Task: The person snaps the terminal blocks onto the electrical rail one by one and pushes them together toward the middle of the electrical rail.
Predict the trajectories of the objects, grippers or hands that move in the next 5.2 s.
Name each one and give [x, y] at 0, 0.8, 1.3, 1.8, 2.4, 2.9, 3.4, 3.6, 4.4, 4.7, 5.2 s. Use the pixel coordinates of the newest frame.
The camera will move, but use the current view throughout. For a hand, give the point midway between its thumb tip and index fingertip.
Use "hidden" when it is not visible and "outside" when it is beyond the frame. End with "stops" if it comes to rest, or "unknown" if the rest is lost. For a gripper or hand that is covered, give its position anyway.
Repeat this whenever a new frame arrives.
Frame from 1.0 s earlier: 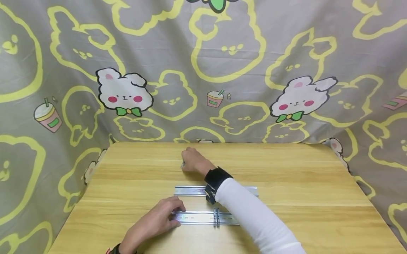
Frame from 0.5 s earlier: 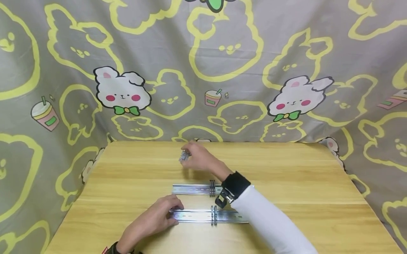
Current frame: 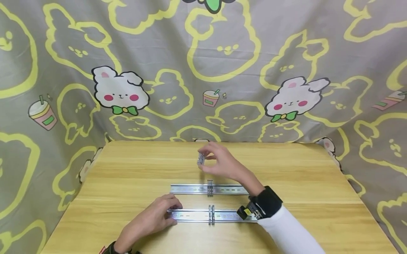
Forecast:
small gray terminal block: [201, 159] [246, 185] [256, 203] [263, 211] [260, 213] [261, 213] [258, 213] [256, 213] [253, 214] [251, 214] [248, 214]
right hand: [199, 161] [245, 187] [256, 202] [265, 214] [262, 216] [262, 217] [260, 218] [257, 218] [255, 219] [252, 218] [248, 218]

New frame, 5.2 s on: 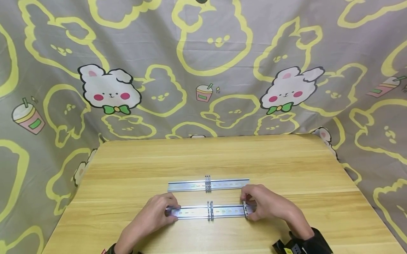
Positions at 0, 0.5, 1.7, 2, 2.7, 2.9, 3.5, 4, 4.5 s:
small gray terminal block: [245, 209] [244, 208] [220, 210] [217, 210] [212, 210] stops
right hand: [246, 212] [243, 212] [220, 213] [217, 213] [213, 213] [212, 213] [209, 212] stops

